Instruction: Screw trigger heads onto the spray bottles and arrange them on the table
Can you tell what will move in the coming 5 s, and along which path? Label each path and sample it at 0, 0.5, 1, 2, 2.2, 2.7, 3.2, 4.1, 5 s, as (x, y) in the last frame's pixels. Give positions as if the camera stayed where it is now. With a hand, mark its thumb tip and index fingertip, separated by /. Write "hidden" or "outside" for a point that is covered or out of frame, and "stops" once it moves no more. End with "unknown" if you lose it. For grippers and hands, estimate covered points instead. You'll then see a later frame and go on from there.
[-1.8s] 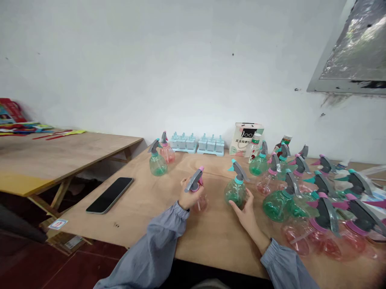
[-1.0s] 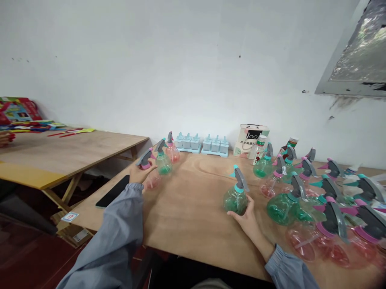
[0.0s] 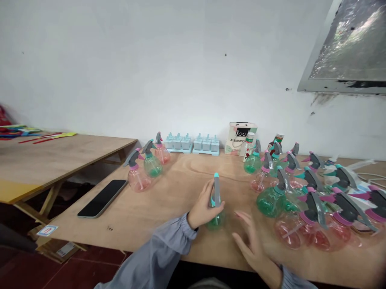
green spray bottle: (215, 207) (199, 206) (196, 209) (184, 205) (151, 200) (120, 194) stops
pink spray bottle: (297, 226) hidden hidden (228, 192) (227, 192) (228, 192) (227, 193) (203, 201) (196, 196)
green spray bottle: (272, 198) (272, 198) (272, 198) (272, 198) (272, 198) (272, 198) (272, 198) (273, 197) (239, 199)
left hand: (222, 202)/(217, 178) (203, 192)/(202, 188) (203, 200)/(206, 192) (189, 194)/(191, 184) (158, 188)/(155, 180) (125, 178)/(112, 173) unknown

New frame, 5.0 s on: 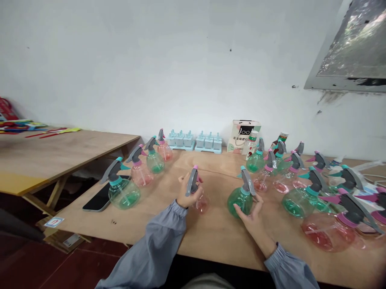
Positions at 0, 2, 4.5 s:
pink spray bottle: (198, 193) (179, 146) (181, 146)
green spray bottle: (241, 197) (235, 199) (199, 190)
left hand: (202, 186)/(203, 182) (185, 142)/(177, 140) (209, 184)/(201, 167)
right hand: (236, 204)/(250, 193) (230, 211)/(241, 192) (249, 183)/(265, 174)

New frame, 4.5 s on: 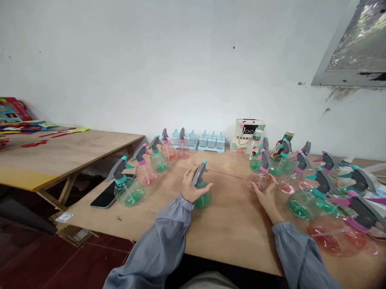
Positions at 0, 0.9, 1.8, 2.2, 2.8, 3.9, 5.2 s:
green spray bottle: (201, 189) (177, 155) stops
pink spray bottle: (261, 177) (236, 190) (208, 192) (199, 192) (199, 192) (196, 190) (165, 168)
green spray bottle: (258, 158) (258, 158) (260, 158) (255, 163) (252, 188) (249, 193) (221, 200)
left hand: (211, 184)/(203, 167) (183, 152)/(169, 148) (215, 185)/(214, 169) (211, 179)/(215, 167) (210, 173)/(210, 173) (208, 177)/(206, 168) (229, 201)/(218, 172)
right hand: (252, 183)/(269, 174) (231, 200)/(241, 186) (255, 155)/(270, 151) (251, 156)/(260, 154) (250, 184)/(257, 180) (246, 189)/(252, 183) (217, 216)/(222, 191)

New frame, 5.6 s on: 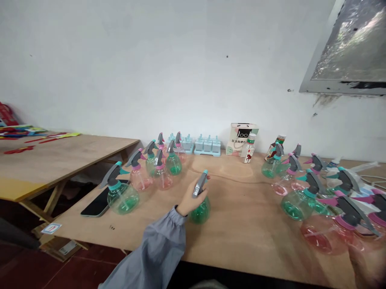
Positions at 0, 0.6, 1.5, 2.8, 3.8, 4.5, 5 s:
green spray bottle: (200, 202) (196, 198) (196, 199) (151, 192) stops
pink spray bottle: (332, 229) (287, 221) (229, 186) (226, 193) (202, 197) stops
green spray bottle: (300, 201) (300, 201) (300, 201) (300, 201) hidden (234, 183) (233, 184)
left hand: (209, 188)/(210, 177) (206, 181)/(203, 181) (206, 180)/(205, 184) (188, 200)/(172, 176) (208, 179)/(207, 168) (208, 185)/(208, 177) (208, 186)/(209, 178)

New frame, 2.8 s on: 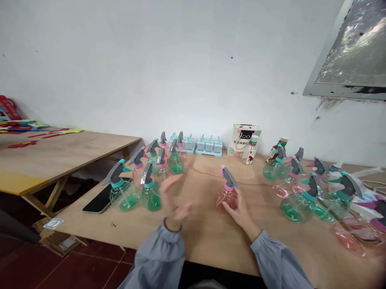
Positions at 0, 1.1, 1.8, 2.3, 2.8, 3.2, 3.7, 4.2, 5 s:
pink spray bottle: (228, 194) (204, 198) (207, 197) (207, 198) (207, 196) (212, 192) (200, 156) (198, 150) (199, 149)
green spray bottle: (299, 203) hidden (236, 185) (235, 186) (235, 185) (234, 187) (234, 188) (232, 188) (207, 189)
left hand: (191, 200)/(176, 176) (210, 180)/(209, 169) (209, 186)/(210, 178) (210, 187)/(211, 179) (209, 188)/(210, 179) (215, 198)/(203, 179) (203, 158)/(197, 152) (205, 151)/(202, 147) (212, 179)/(210, 169)

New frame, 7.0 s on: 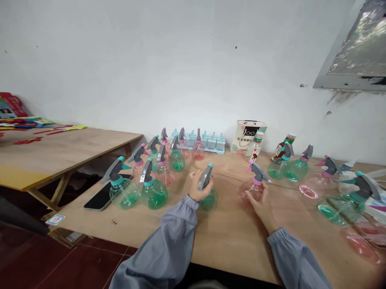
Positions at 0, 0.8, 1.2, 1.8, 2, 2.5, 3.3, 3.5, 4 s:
green spray bottle: (207, 191) (200, 164) (197, 157) stops
pink spray bottle: (252, 187) (251, 189) (241, 189) (216, 190) (213, 189) (212, 194) (210, 194) (209, 194) (195, 179)
green spray bottle: (280, 165) (280, 165) (280, 165) (280, 165) (280, 165) (275, 166) (257, 188) stops
left hand: (212, 179)/(214, 176) (204, 164)/(193, 158) (201, 161)/(188, 155) (221, 186)/(215, 166) (219, 185)/(215, 173) (218, 186)/(217, 183) (215, 184)/(216, 179) (214, 184)/(215, 181) (205, 170)/(198, 163)
right hand: (246, 191)/(258, 181) (244, 193)/(255, 181) (237, 198)/(246, 182) (260, 179)/(273, 172) (278, 159)/(295, 160) (267, 161)/(282, 162) (252, 188)/(264, 180) stops

